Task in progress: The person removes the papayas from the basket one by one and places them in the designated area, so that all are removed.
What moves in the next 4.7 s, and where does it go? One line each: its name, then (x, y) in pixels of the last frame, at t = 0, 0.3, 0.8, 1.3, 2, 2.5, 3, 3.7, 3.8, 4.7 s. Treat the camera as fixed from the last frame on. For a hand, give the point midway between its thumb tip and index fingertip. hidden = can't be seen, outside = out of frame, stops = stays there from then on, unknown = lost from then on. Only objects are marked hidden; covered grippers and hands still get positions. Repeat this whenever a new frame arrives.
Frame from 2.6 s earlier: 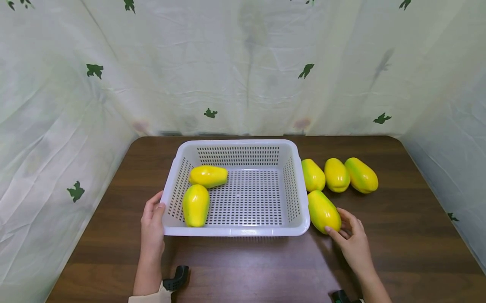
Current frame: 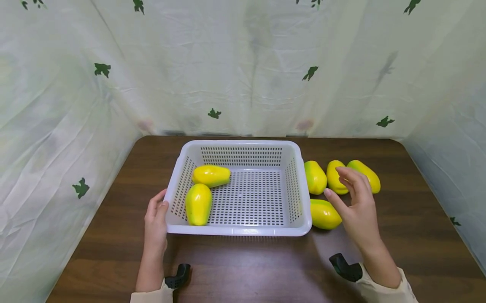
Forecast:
right hand: (324, 181) (314, 173) (281, 156) (246, 152) (219, 155) (213, 161) (209, 170) (209, 172) (209, 171) (205, 165)

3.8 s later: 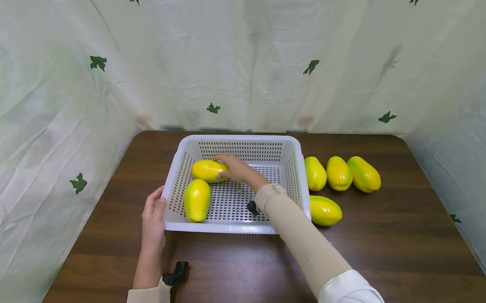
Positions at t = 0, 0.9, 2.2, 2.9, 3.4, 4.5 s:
yellow-green papaya: (210, 171) (206, 163) (223, 150) (238, 146) (254, 144) (306, 161)
right hand: (207, 167) (203, 161) (223, 149) (240, 147) (257, 147) (310, 166)

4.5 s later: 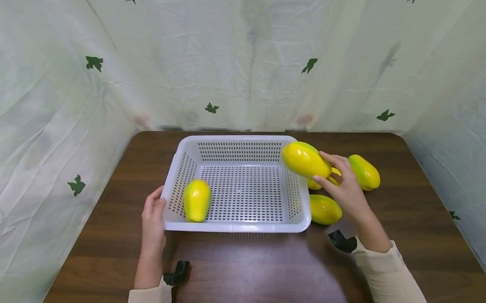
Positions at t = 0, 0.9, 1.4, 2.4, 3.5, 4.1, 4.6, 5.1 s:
yellow-green papaya: (306, 161) (336, 185) (344, 199) (339, 207) stops
right hand: (310, 165) (339, 189) (345, 203) (343, 205) (328, 170) (295, 151) (257, 144) (227, 154)

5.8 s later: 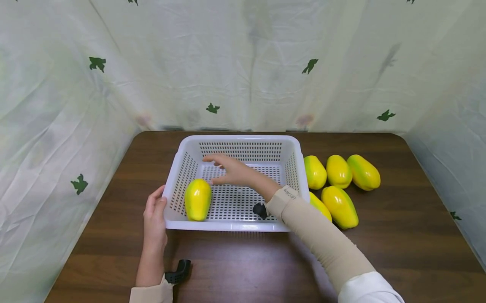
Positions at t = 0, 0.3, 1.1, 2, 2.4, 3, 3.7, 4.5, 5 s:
yellow-green papaya: (197, 199) (197, 199) (206, 200) (213, 184) (218, 178) (226, 165) (241, 157) (288, 155) (326, 159)
right hand: (199, 171) (194, 182) (200, 192) (210, 177) (217, 171) (226, 161) (245, 155) (296, 155) (334, 165)

